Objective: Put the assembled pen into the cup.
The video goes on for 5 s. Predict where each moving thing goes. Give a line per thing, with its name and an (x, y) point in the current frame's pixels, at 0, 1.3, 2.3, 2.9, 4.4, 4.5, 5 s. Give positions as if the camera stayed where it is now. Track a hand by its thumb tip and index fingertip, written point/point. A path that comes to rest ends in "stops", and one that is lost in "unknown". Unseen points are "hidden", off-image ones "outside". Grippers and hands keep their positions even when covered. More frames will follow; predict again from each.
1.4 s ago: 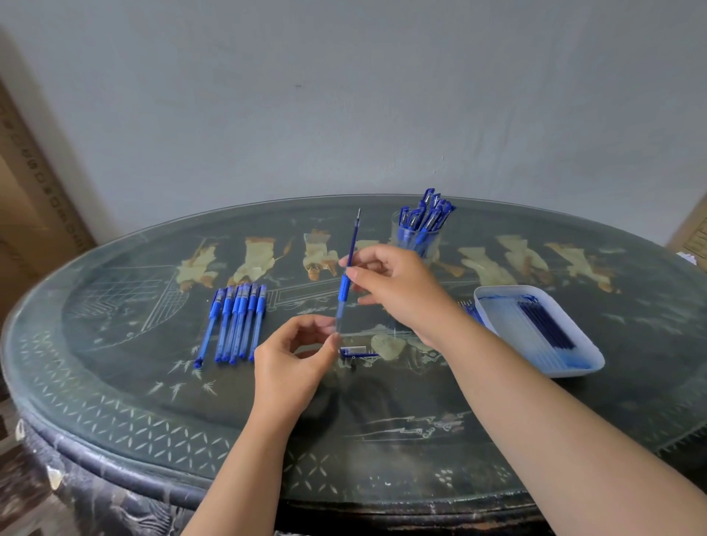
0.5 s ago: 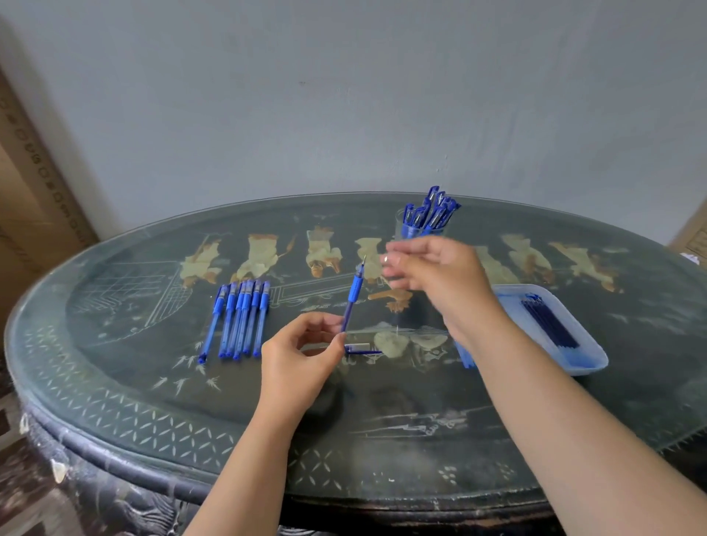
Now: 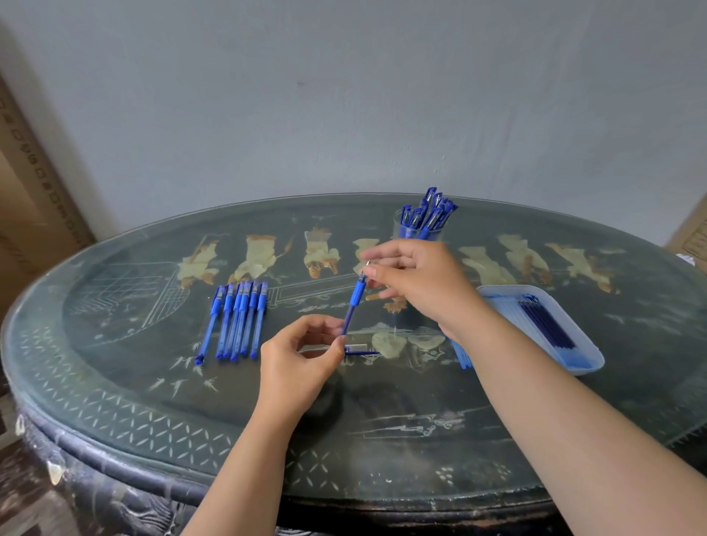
blue grip pen: (350, 313) (349, 313) (336, 304) (355, 314) (351, 318) (351, 319) (393, 271)
blue pen cap: (360, 351) (360, 351) (353, 350) (372, 239) (354, 275) (354, 276) (414, 225)
metal pen tip cone: (368, 266) (363, 268) (346, 258) (362, 262) hidden hidden hidden
left hand: (342, 345)/(343, 331) (342, 345)/(343, 330) (333, 336)/(332, 321) (348, 347)/(352, 334) (344, 352)/(347, 340) (344, 353)/(347, 340) (324, 317)/(325, 305)
right hand: (367, 273)/(360, 263) (357, 263)/(364, 266) (354, 344)/(349, 326) (370, 245)/(374, 241) (350, 285)/(360, 278) (349, 286)/(360, 280) (410, 234)/(419, 224)

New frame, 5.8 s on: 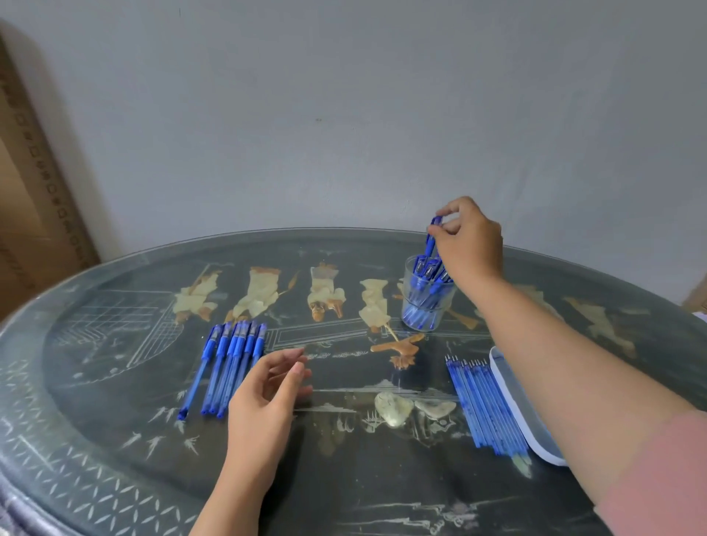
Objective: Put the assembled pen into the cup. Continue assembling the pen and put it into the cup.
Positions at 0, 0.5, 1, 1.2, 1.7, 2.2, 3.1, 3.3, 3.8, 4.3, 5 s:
blue grip pen: (426, 261) (418, 287) hidden hidden hidden hidden hidden hidden hidden hidden hidden
blue grip pen: (257, 353) (257, 353) (257, 353) (257, 353) (262, 359) (359, 368) (382, 441) (385, 444) (380, 445) stops
blue pen cap: hidden hidden hidden hidden hidden (314, 358) (335, 445) (338, 450) (332, 450) stops
light blue empty refill: hidden hidden hidden hidden hidden hidden (460, 412) (453, 408) (430, 403) (440, 407) (439, 401)
left hand: (298, 369)/(302, 357) (301, 371)/(305, 358) (242, 365)/(247, 348) (160, 386)/(165, 373) (162, 385)/(167, 372) (194, 391)/(197, 371) (349, 458)/(349, 442) (349, 453)/(354, 449) (341, 440)/(341, 456) (339, 434)/(340, 450) (337, 432)/(335, 444)
right hand: (435, 228)/(438, 222) (435, 249)/(427, 253) (345, 340)/(332, 336) (283, 375)/(277, 384) (260, 365)/(266, 384) (367, 372)/(361, 382) (379, 444)/(367, 437) (381, 443)/(371, 440) (381, 445)/(376, 444) stops

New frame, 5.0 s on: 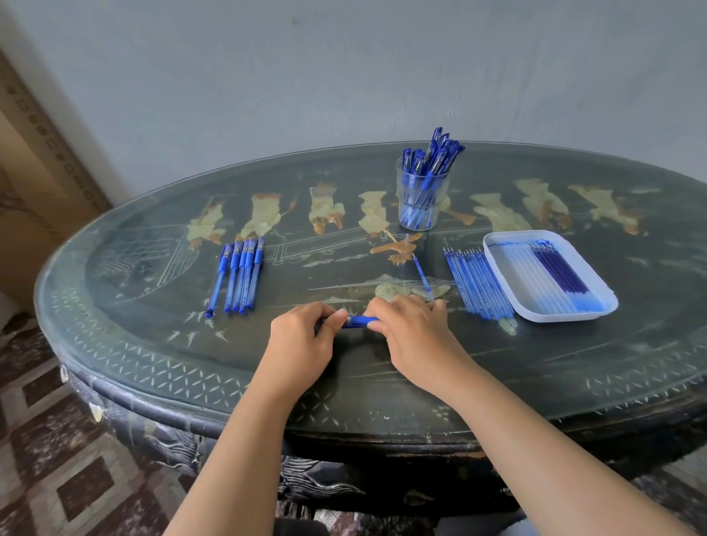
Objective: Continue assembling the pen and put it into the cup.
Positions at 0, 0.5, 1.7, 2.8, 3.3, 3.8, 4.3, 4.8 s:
blue grip pen: (376, 322) (378, 319) (405, 298) (394, 304) stops
blue pen cap: (331, 323) (340, 319) (331, 310) hidden (328, 304) stops
metal pen tip cone: hidden hidden (366, 288) (358, 302) (354, 302) (353, 301) (328, 315) hidden
left hand: (339, 312)/(339, 323) (351, 318)/(355, 322) (339, 314)/(331, 297) (354, 298)/(353, 308) (366, 308)/(354, 283) (353, 300)/(355, 299) (324, 328)/(338, 320) (334, 322)/(338, 304)
right hand: (375, 320)/(373, 322) (376, 319)/(373, 319) (395, 301)/(389, 294) (385, 310)/(375, 301) (385, 311)/(377, 302) (386, 307)/(376, 300) stops

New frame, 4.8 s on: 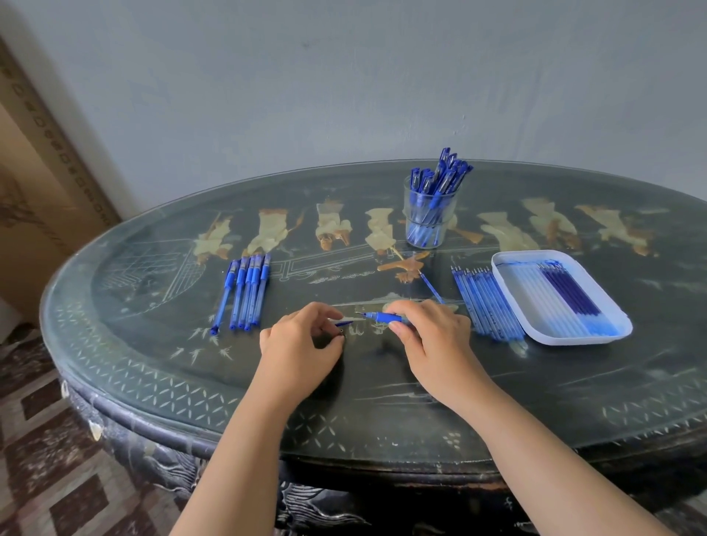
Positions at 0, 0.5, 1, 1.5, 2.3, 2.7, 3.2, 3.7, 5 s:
blue grip pen: (403, 320) (420, 297) (384, 307) (378, 310) (356, 312) stops
light blue empty refill: hidden hidden hidden (403, 233) (447, 303) (450, 301) hidden hidden hidden
light blue empty refill: (433, 291) (433, 291) (433, 291) (433, 291) (433, 291) (434, 297) (434, 297) (446, 295) (446, 298)
left hand: (341, 341)/(345, 324) (359, 322)/(363, 316) (385, 323)/(379, 311) (379, 326)/(375, 317) (358, 325)/(354, 315) stops
right hand: (397, 326)/(387, 316) (405, 298)/(402, 288) (387, 273)/(382, 268) (408, 226)/(406, 211) (422, 288)/(429, 257) (435, 285)/(441, 256) (430, 284)/(431, 257) (443, 282)/(445, 252) (450, 280)/(450, 260)

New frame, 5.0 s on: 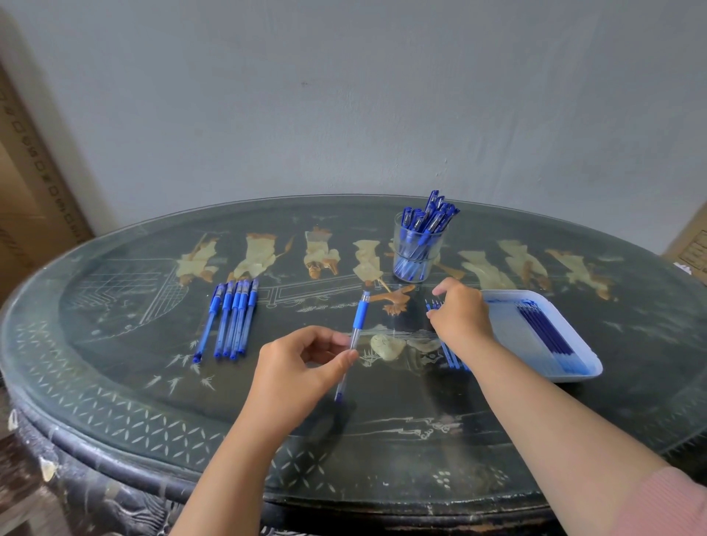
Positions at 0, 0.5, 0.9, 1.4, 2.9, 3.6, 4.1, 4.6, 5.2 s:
blue grip pen: (352, 346) (351, 346) (352, 347) (351, 347) (369, 345) (338, 348) (315, 352) (305, 345) (302, 340)
dark blue ink refill: hidden hidden hidden hidden (533, 316) (384, 237) (356, 243) (317, 279) hidden
left hand: (353, 359)/(350, 349) (353, 359)/(349, 349) (353, 359)/(348, 349) (351, 359)/(348, 349) (369, 359)/(368, 348) (337, 364)/(337, 354) (313, 366)/(315, 357) (304, 357)/(304, 347) (300, 358)/(301, 349)
right hand: (436, 315)/(436, 295) (439, 316)/(438, 297) (439, 315)/(439, 295) (435, 313)/(437, 293) (543, 333)/(540, 340) (378, 244)/(371, 242) (349, 254)/(345, 254) (315, 301)/(309, 300) (334, 365)/(332, 359)

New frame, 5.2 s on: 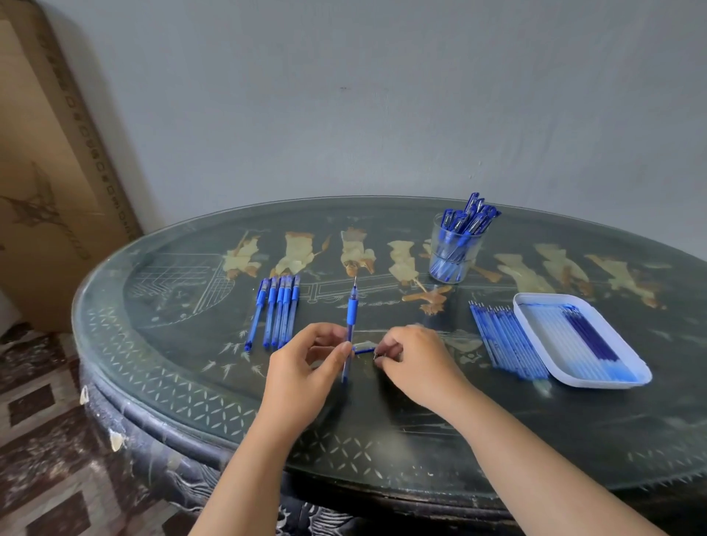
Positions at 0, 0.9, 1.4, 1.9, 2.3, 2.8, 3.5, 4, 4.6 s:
blue pen cap: (365, 348) (365, 348) (365, 348) (365, 348) (365, 348) (365, 348) (394, 282) (357, 271) (352, 285)
metal pen tip cone: (376, 358) (363, 287) (361, 285) (361, 288) (358, 288) (358, 285) (347, 284) hidden hidden
right hand: (376, 359)/(373, 353) (355, 293)/(361, 293) (344, 288)/(359, 285) (351, 290)/(360, 293) (352, 288)/(346, 284) (350, 291)/(352, 296) (383, 294)/(390, 280) (348, 280)/(357, 266) (345, 296)/(358, 288)

